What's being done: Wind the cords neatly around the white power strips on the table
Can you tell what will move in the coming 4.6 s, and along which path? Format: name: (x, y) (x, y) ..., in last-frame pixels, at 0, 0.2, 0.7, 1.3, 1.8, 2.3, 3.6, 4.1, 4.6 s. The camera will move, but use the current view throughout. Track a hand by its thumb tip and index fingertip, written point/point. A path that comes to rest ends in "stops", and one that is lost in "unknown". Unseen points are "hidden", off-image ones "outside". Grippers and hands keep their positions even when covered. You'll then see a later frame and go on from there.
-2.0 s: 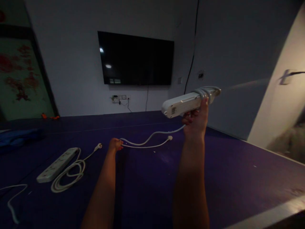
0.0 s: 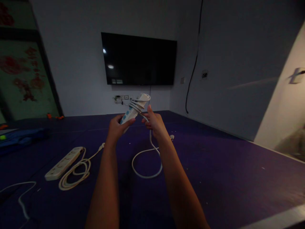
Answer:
white power strip with blue sockets and cord: (135, 110) (137, 110) (142, 110) (143, 111) (143, 111) (139, 110) (145, 112) (142, 110) (138, 111)
left hand: (135, 120)/(130, 118) (139, 121)/(131, 116) (142, 122)/(132, 113) (138, 119)/(127, 108) (137, 120)/(133, 114) (132, 119)/(128, 112) (134, 114)/(134, 116) (138, 118)/(133, 113) (133, 122)/(127, 110)
right hand: (149, 104)/(141, 116) (149, 104)/(142, 116) (145, 106)/(143, 117) (152, 104)/(147, 115) (153, 105)/(147, 117) (150, 107)/(142, 120) (150, 106)/(146, 115) (151, 107)/(146, 120) (145, 110)/(140, 120)

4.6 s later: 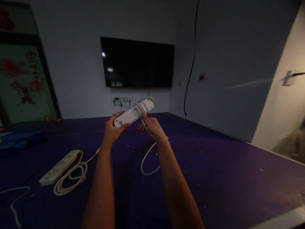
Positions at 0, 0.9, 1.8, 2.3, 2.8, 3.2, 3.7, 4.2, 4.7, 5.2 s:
white power strip with blue sockets and cord: (135, 113) (138, 114) (145, 112) (138, 113) (141, 115) (143, 112) (145, 111) (141, 113) (139, 112) (142, 114)
left hand: (130, 124)/(125, 113) (132, 124)/(127, 115) (135, 116)/(136, 119) (134, 118)/(129, 115) (139, 126)/(132, 114) (140, 127)/(131, 111) (141, 124)/(133, 115) (136, 123)/(129, 112) (133, 121)/(126, 111) (133, 122)/(132, 113)
right hand: (143, 112)/(138, 122) (146, 108)/(137, 121) (153, 105)/(141, 115) (153, 109)/(138, 126) (153, 109)/(139, 123) (151, 106)/(143, 120) (155, 106)/(142, 119) (148, 110)/(143, 125) (148, 109)/(143, 121) (149, 108)/(144, 119)

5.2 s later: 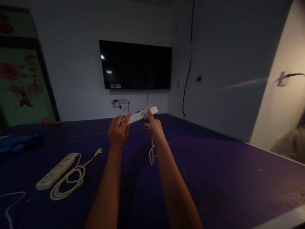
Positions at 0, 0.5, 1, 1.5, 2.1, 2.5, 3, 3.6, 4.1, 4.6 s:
left hand: (132, 124)/(130, 115) (135, 124)/(121, 112) (131, 117)/(132, 116) (132, 118)/(128, 116) (138, 124)/(131, 113) (138, 126)/(132, 114) (129, 114)/(136, 118) (127, 114)/(133, 117) (133, 118)/(133, 117) (138, 123)/(134, 116)
right hand: (147, 109)/(142, 120) (152, 109)/(149, 120) (152, 108)/(148, 118) (149, 111)/(144, 121) (151, 108)/(144, 120) (149, 109)/(145, 120) (148, 109)/(146, 121) (150, 108)/(141, 124) (153, 107)/(141, 122) (154, 108)/(141, 121)

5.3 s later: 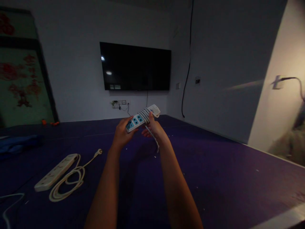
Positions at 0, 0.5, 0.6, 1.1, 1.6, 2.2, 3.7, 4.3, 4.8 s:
white power strip with blue sockets and cord: (142, 118) (145, 117) (145, 116) (144, 115) (128, 112) (133, 115) (149, 113) (142, 113) (140, 115)
left hand: (139, 130)/(134, 117) (141, 130)/(135, 115) (142, 130)/(133, 112) (139, 123)/(135, 120) (127, 120)/(120, 118) (130, 125)/(123, 118) (132, 115)/(136, 117) (139, 122)/(134, 119) (136, 124)/(131, 117)
right hand: (151, 112)/(141, 128) (150, 111)/(142, 124) (151, 111)/(143, 124) (153, 109)/(142, 122) (153, 111)/(141, 128) (146, 111)/(140, 126) (154, 109)/(151, 122) (148, 111)/(143, 124) (145, 114)/(142, 129)

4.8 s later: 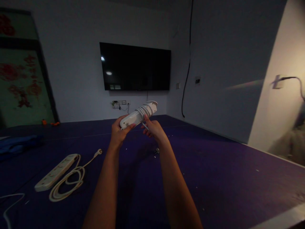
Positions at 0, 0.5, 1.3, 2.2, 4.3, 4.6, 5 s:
white power strip with blue sockets and cord: (139, 115) (142, 118) (145, 116) (139, 111) (146, 114) (149, 114) (150, 113)
left hand: (136, 124)/(130, 117) (138, 129)/(136, 119) (135, 119)/(132, 115) (131, 116)/(128, 115) (136, 127)/(137, 115) (133, 129)/(143, 119) (140, 124)/(131, 111)
right hand: (145, 114)/(142, 129) (146, 113)/(142, 129) (152, 111)/(142, 124) (150, 110)/(142, 124) unknown

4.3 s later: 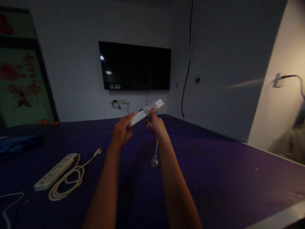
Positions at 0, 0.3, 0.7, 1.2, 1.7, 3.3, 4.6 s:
white power strip with blue sockets and cord: (145, 113) (149, 113) (150, 112) (145, 113) (123, 106) (147, 111) (144, 109)
left hand: (135, 126)/(137, 114) (133, 128)/(142, 118) (140, 123)/(131, 109) (134, 115)/(134, 117) (111, 114)/(117, 113) (133, 125)/(137, 115) (130, 113)/(132, 115)

